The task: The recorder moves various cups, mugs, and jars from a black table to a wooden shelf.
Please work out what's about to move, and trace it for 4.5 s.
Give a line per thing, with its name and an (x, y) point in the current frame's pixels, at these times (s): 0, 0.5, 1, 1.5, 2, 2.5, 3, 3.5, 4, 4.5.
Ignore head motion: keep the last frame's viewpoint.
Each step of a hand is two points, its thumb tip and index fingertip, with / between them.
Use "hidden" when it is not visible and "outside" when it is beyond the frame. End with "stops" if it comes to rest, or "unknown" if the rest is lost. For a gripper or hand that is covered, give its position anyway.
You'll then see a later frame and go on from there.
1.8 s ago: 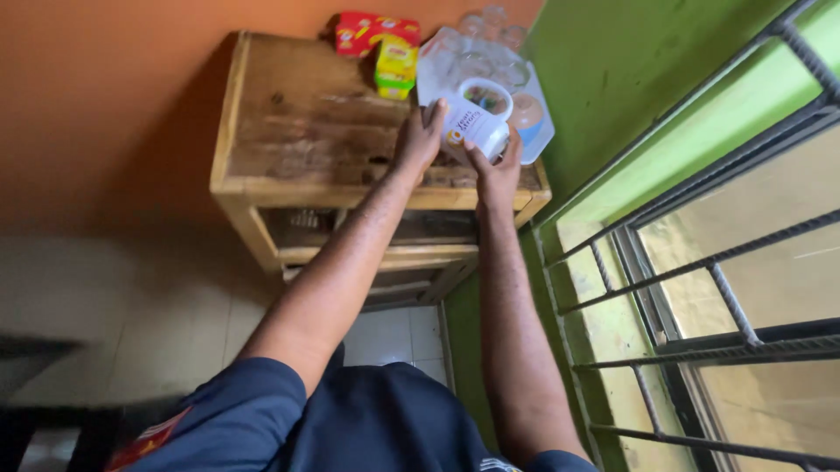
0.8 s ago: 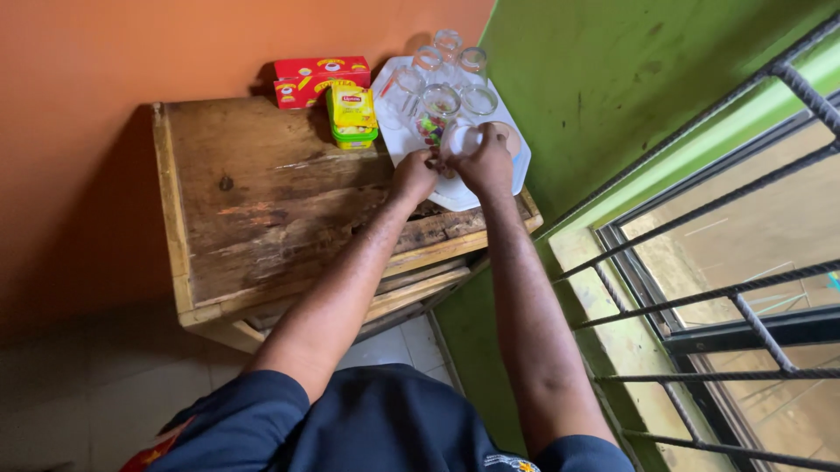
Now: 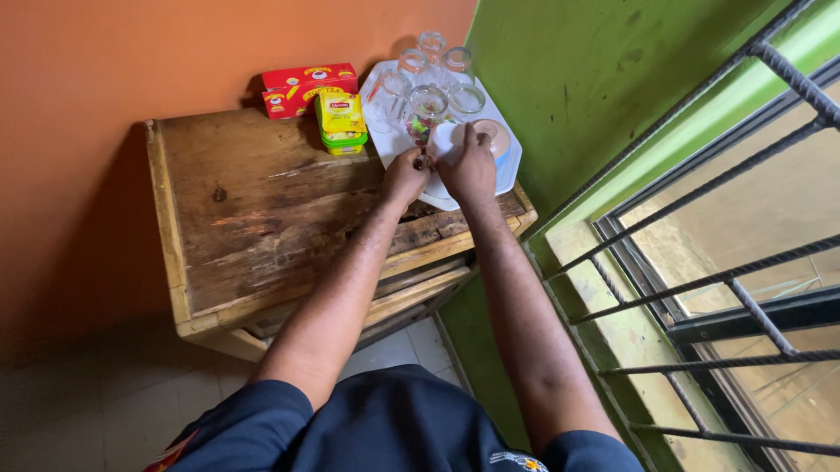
left hand: (430, 166)/(430, 151) (432, 165)/(426, 147) (435, 166)/(420, 140) (398, 157)/(393, 144) (196, 308)/(202, 296) outside outside outside outside outside
right hand: (438, 162)/(473, 120) (432, 173)/(481, 139) (437, 182)/(482, 150) (408, 185)/(420, 163) (210, 330)/(195, 321) outside outside outside outside outside

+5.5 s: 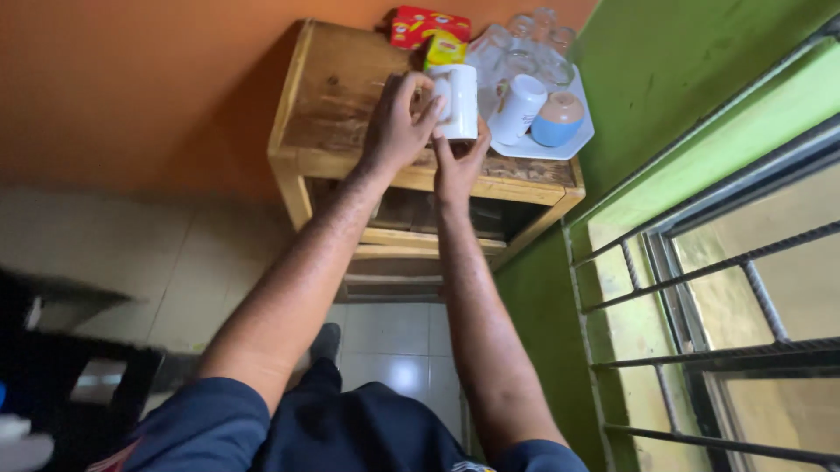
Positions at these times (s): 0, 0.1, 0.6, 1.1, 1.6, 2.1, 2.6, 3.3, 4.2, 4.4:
cream-white ceramic mug: (454, 102) (465, 95) (477, 86) (488, 83) (498, 82) (496, 83) (495, 83) (490, 75) stops
left hand: (442, 99)/(426, 93) (446, 101)/(439, 83) (471, 94)/(475, 63) (483, 75)/(484, 73) (495, 71)/(484, 79) (498, 67)/(481, 77) (494, 65)/(476, 85) (448, 63)/(449, 76) (91, 243)/(109, 240) (4, 310)/(22, 306)
right hand: (436, 131)/(471, 111) (451, 117)/(477, 108) (467, 93)/(498, 87) (475, 97)/(510, 91) (483, 97)/(519, 84) (474, 105)/(519, 84) (471, 111)/(518, 88) (439, 98)/(462, 72) (149, 242)/(147, 235) (66, 306)/(64, 302)

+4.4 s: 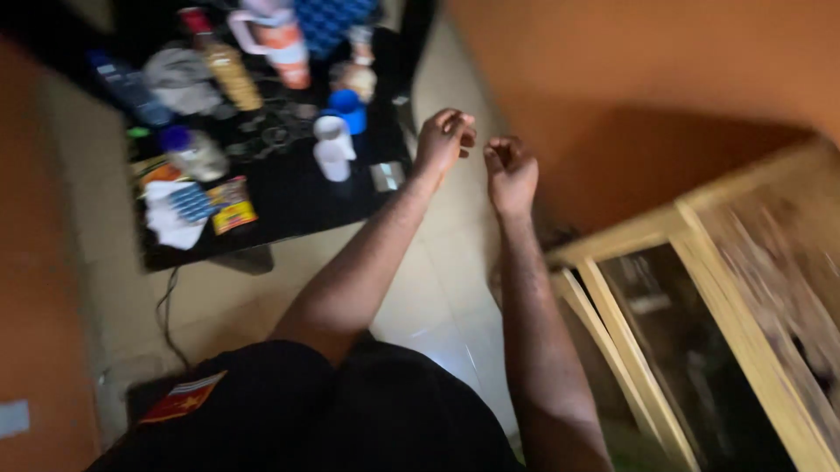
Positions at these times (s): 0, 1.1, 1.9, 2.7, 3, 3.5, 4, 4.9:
red-capped glass bottle of peanuts: (227, 69) (227, 59) outside outside outside outside outside outside
left hand: (467, 116)/(471, 122) (250, 53)/(238, 56) outside outside outside outside outside outside
right hand: (489, 149)/(491, 145) (260, 78)/(266, 75) (396, 67)/(384, 72) (819, 298)/(803, 261) outside/(836, 293) outside outside (839, 207)/outside

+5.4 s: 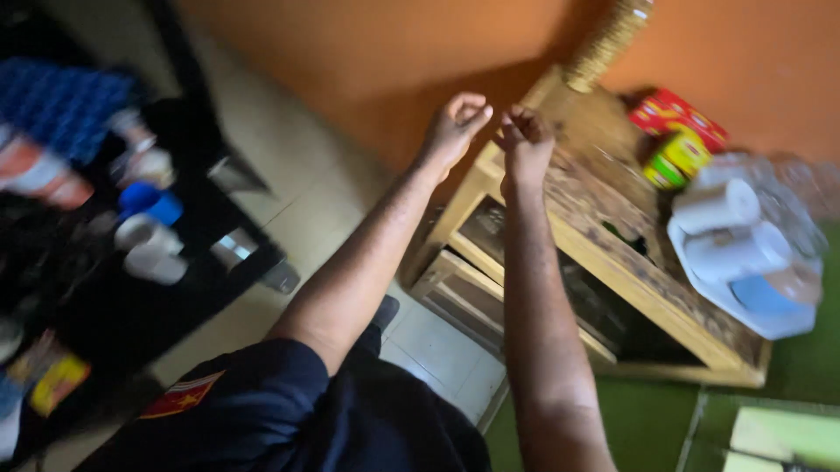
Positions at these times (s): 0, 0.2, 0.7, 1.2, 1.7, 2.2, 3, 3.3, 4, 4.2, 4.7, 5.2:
orange and white tumbler with pink handle: (31, 169) (31, 169) (31, 169) (31, 169) (31, 168) (12, 184) (151, 38) (404, 88) (636, 152) (669, 137) (720, 63) (724, 56)
left hand: (489, 110)/(485, 103) (392, 136)/(387, 130) (125, 209)/(127, 208) outside outside (21, 194)/(30, 203) (111, 74)/(108, 85) (374, 127)/(357, 128) (610, 160)/(605, 150) (638, 132)/(636, 120) (684, 59)/(683, 54) (615, 55)/(604, 13)
right hand: (506, 116)/(509, 109) (414, 140)/(415, 133) (144, 194)/(144, 187) outside outside (42, 198)/(48, 196) (183, 117)/(228, 66) (360, 149)/(447, 90) (575, 193)/(683, 162) (607, 167)/(703, 140) (658, 75)/(754, 58) (677, 63)/(752, 54)

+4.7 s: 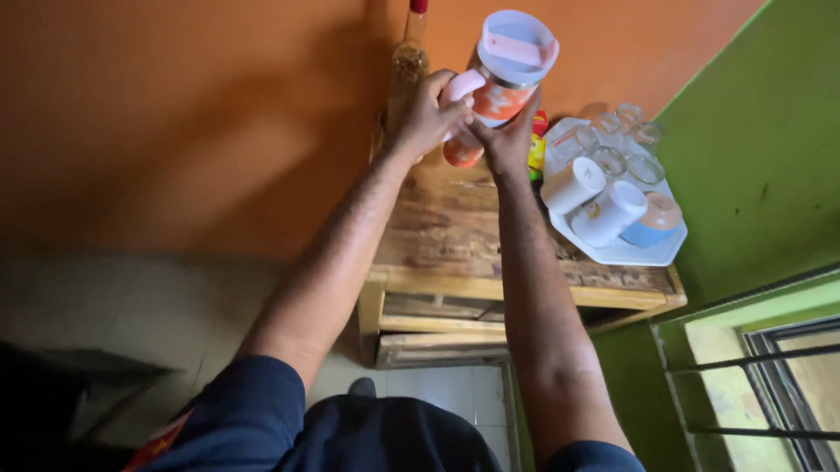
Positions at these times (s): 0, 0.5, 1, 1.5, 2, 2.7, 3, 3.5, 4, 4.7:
red-capped glass bottle of peanuts: (408, 72) (411, 77) (408, 72) (408, 71) (411, 73) (410, 73) (412, 66) (399, 88) stops
orange and white tumbler with pink handle: (500, 87) (500, 74) (485, 77) (480, 62) (463, 62) (463, 64) (464, 64) (444, 88) stops
left hand: (471, 102)/(468, 96) (414, 92)/(382, 63) (429, 92)/(382, 59) (423, 95)/(382, 61) (427, 97)/(381, 65) (426, 100)/(383, 70) (429, 94)/(395, 63) (426, 122)/(387, 97) (362, 131)/(364, 129) (79, 424)/(121, 382)
right hand: (459, 119)/(522, 73) (467, 93)/(517, 61) (455, 81)/(510, 68) (447, 64)/(511, 60) (435, 78)/(494, 62) (437, 81)/(487, 59) (438, 90)/(492, 68) (451, 125)/(489, 102) (410, 150)/(422, 136) (182, 363)/(182, 367)

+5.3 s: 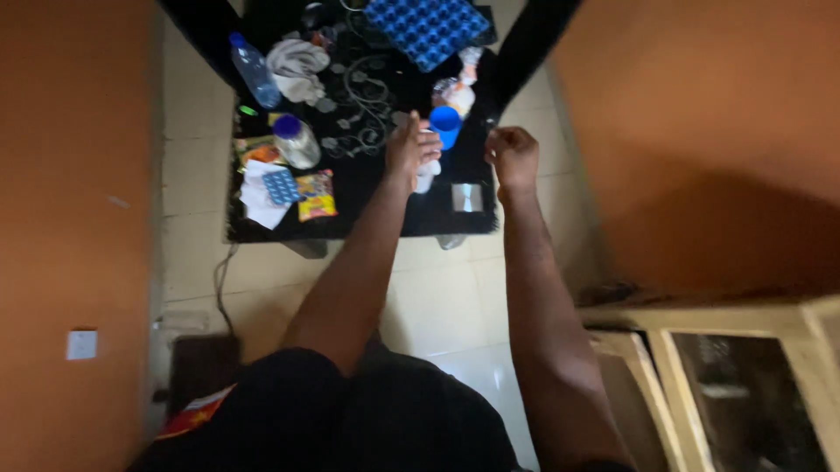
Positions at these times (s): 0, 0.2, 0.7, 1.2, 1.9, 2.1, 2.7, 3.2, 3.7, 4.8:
clear glass jar with blue lid: (295, 140) (295, 140) (295, 140) (295, 140) (308, 115) (354, 71) (652, 128) outside outside outside
left hand: (417, 114)/(431, 123) (395, 118)/(407, 127) (415, 130)/(420, 135) (296, 91)/(285, 88) (303, 119)/(302, 115) (337, 59)/(347, 83) (613, 113)/(620, 123) (821, 300)/(826, 302) outside outside
right hand: (494, 133)/(492, 133) (455, 124)/(455, 124) (447, 150)/(449, 149) (324, 134)/(330, 114) (297, 128)/(311, 79) (339, 88)/(362, 42) (624, 131)/(724, 125) outside outside outside

